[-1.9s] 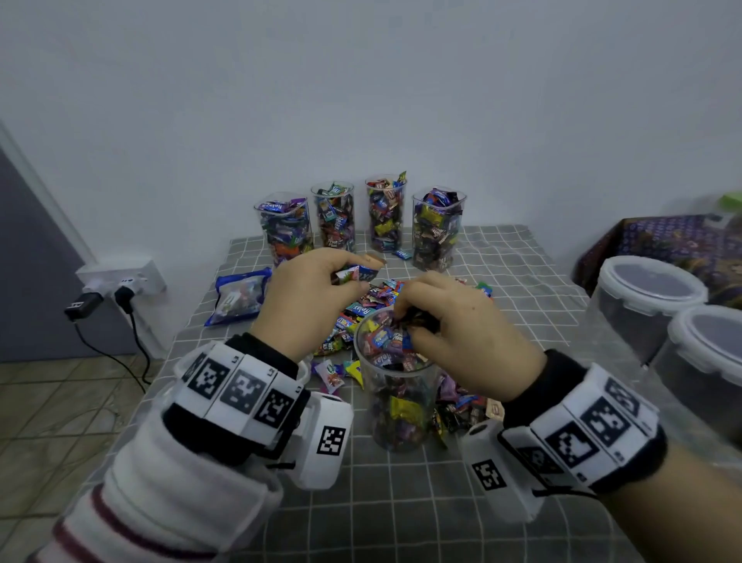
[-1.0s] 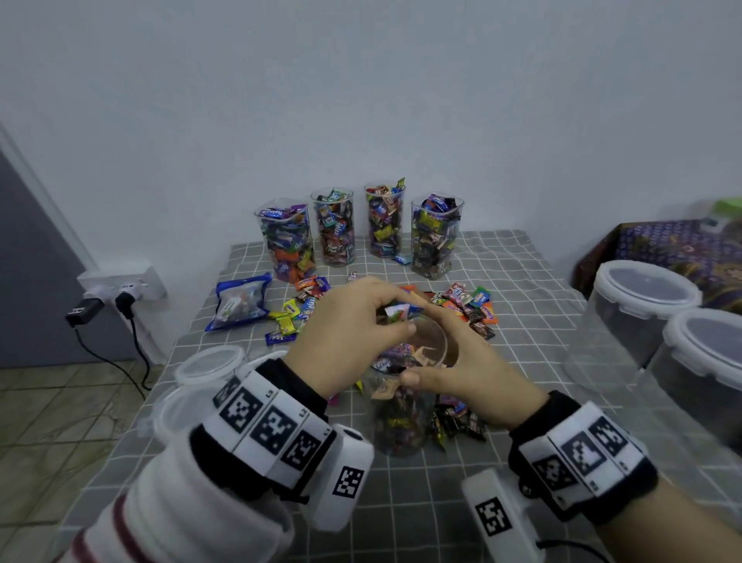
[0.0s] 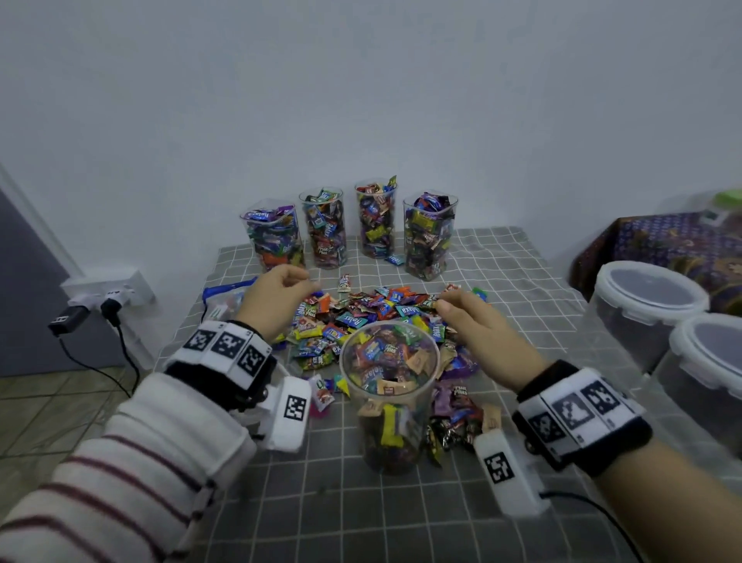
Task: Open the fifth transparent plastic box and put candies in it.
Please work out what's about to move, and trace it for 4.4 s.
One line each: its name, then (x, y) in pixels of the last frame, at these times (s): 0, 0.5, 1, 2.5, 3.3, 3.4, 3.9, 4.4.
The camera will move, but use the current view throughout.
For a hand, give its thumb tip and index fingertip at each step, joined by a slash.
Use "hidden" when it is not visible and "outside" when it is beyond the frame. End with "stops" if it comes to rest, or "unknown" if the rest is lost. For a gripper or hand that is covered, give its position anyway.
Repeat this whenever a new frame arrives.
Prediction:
handful of candies with red and black wrappers: hidden hidden hidden (345, 275) (340, 288) (340, 289) (367, 277) (375, 321)
handful of candies with a green wrapper: hidden hidden hidden (443, 305) (400, 339) hidden hidden hidden
left hand: (318, 279)/(311, 278) (318, 304)/(295, 298) (349, 330)/(337, 301) (350, 286)/(348, 271) (346, 301)/(352, 294) (346, 301)/(353, 294) (378, 287)/(387, 283) (399, 333)/(410, 306)
right hand: (432, 297)/(429, 301) (449, 296)/(476, 282) (423, 328)/(425, 293) (446, 315)/(452, 320) (399, 351)/(379, 336) (402, 356)/(377, 346) (394, 407)/(393, 321) (392, 401)/(392, 326)

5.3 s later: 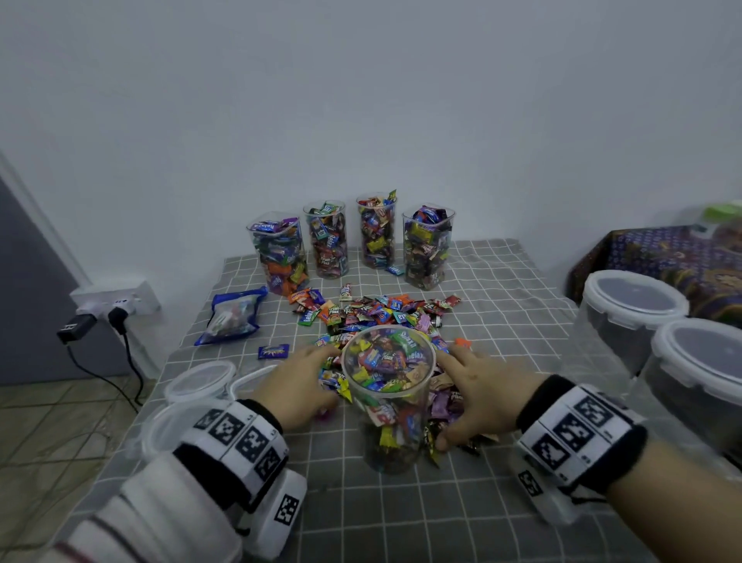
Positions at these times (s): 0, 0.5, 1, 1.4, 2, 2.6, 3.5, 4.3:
handful of candies with a yellow wrapper: hidden hidden hidden (344, 394) (334, 358) (334, 335) (401, 336) hidden
handful of mixed wrapped candies: hidden hidden hidden hidden (459, 320) (397, 353) hidden hidden
left hand: (342, 394)/(345, 348) (340, 399)/(356, 381) (348, 393)/(349, 391) (341, 379)/(344, 386) (335, 354)/(343, 344) (329, 327)/(341, 314) (392, 326)/(411, 311) (353, 298)/(364, 285)
right hand: (434, 448)/(427, 348) (427, 432)/(417, 375) (431, 389)/(414, 381) (435, 381)/(427, 380) (441, 324)/(441, 330) (377, 358)/(373, 360) (377, 401)/(388, 324) (383, 408)/(395, 319)

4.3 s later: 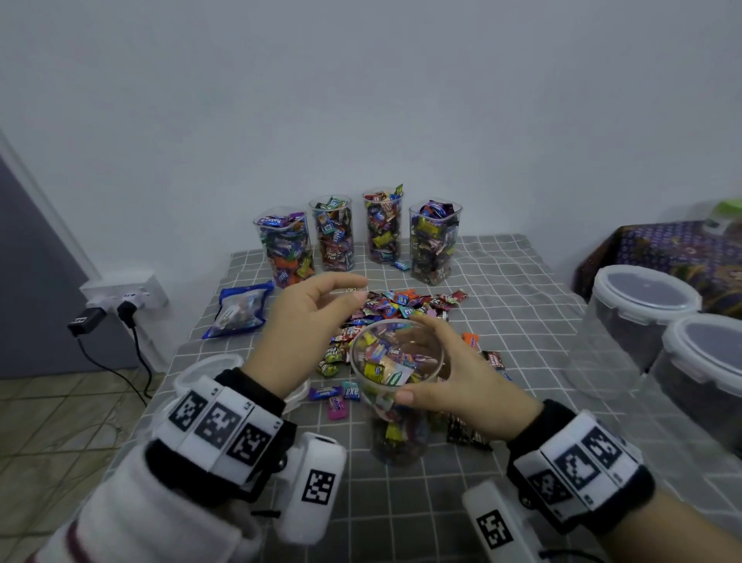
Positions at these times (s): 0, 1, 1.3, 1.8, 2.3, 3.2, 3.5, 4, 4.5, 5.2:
handful of candies with a teal wrapper: hidden hidden hidden hidden (340, 367) (344, 316) (348, 315) (391, 323) hidden hidden
handful of candies with dark wrappers: hidden hidden hidden (459, 370) (459, 345) (396, 341) (396, 356) hidden hidden hidden
left hand: (361, 291)/(372, 279) (344, 398)/(352, 391) (346, 396)/(351, 392) (344, 389)/(349, 394) (337, 366)/(345, 367) (331, 311)/(340, 311) (333, 312)/(343, 310) (379, 318)/(388, 318) (351, 289)/(361, 286) (325, 321)/(311, 324)
right hand: (391, 401)/(402, 312) (453, 435)/(433, 359) (454, 412)/(430, 369) (456, 375)/(452, 370) (447, 349)/(447, 350) (398, 346)/(377, 338) (403, 344)/(380, 329) (388, 406)/(403, 322) (393, 409)/(408, 318) (440, 316)/(454, 294)

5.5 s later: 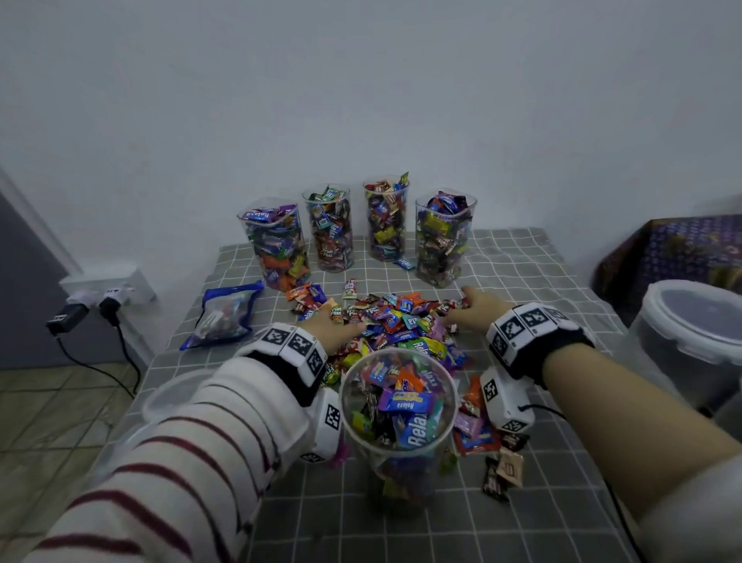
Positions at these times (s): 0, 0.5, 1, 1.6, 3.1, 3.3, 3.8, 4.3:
handful of candies with a blue wrapper: hidden hidden (347, 314) (353, 285) (396, 348) (394, 342) hidden hidden
handful of candies with a yellow wrapper: hidden hidden (436, 325) (425, 301) hidden hidden hidden hidden
left hand: (366, 324)/(328, 300) (366, 342)/(367, 320) (360, 316)/(350, 325) (370, 289)/(372, 289) (435, 357)/(444, 331) (426, 344)/(434, 329) (429, 356)/(450, 343) (328, 277)/(339, 274)
right hand: (438, 318)/(460, 292) (420, 347)/(413, 306) (438, 317)/(429, 317) (437, 289)/(425, 292) (397, 457)/(397, 344) (396, 457)/(399, 341) (400, 456)/(400, 339) (429, 285)/(419, 297)

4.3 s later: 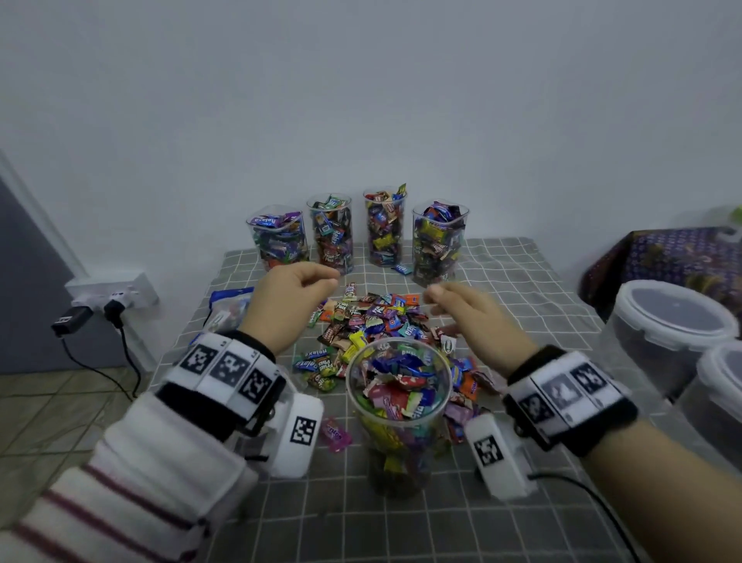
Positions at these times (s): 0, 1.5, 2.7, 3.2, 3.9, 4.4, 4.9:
handful of candies with red and blue wrappers: hidden hidden (353, 298) (353, 300) (346, 303) (361, 307) (403, 360)
handful of candies with a light blue wrapper: hidden hidden (414, 304) (425, 289) (401, 363) hidden hidden
left hand: (334, 275)/(344, 273) (373, 296)/(368, 291) (361, 281)/(366, 286) (361, 277)/(371, 278) (356, 291)/(367, 290) (376, 292)/(391, 289) (417, 317)/(449, 309)
right hand: (426, 282)/(416, 294) (387, 298)/(388, 294) (409, 299)/(407, 298) (423, 283)/(417, 283) (384, 353)/(360, 343) (410, 416)/(409, 313) (401, 437)/(397, 342)

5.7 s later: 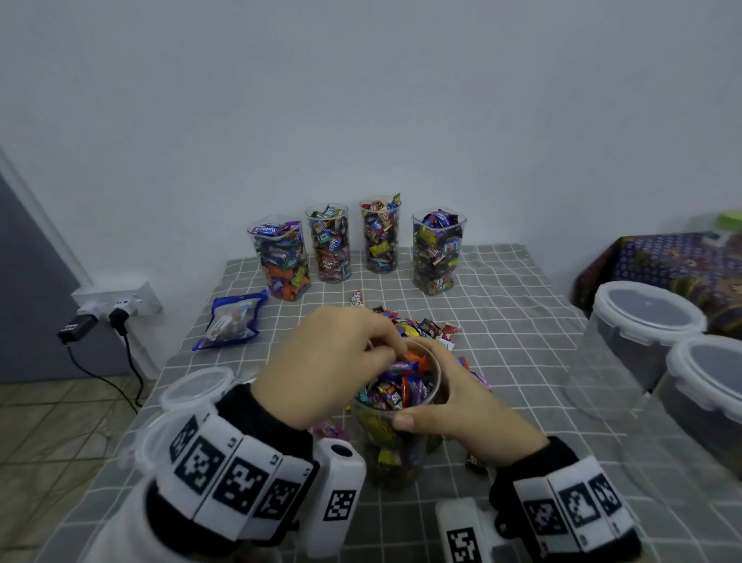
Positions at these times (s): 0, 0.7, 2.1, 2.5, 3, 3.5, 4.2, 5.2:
handful of candies with a purple wrapper: hidden hidden hidden hidden (343, 343) (338, 317) (341, 319) (414, 357)
handful of candies with red wrappers: hidden hidden hidden hidden (449, 353) (429, 309) (437, 340) hidden
left hand: (399, 343)/(417, 343) (337, 409)/(350, 392) (351, 380)/(347, 375) (354, 365)/(351, 367) (354, 341)/(355, 336) (345, 322)/(355, 309) (349, 325)/(358, 311) (423, 361)/(443, 351)
right hand: (394, 424)/(390, 344) (454, 420)/(451, 385) (424, 406)/(408, 380) (441, 381)/(431, 375) (446, 359)/(443, 359) (422, 314)/(435, 319) (430, 348)/(410, 324) (384, 434)/(392, 350)

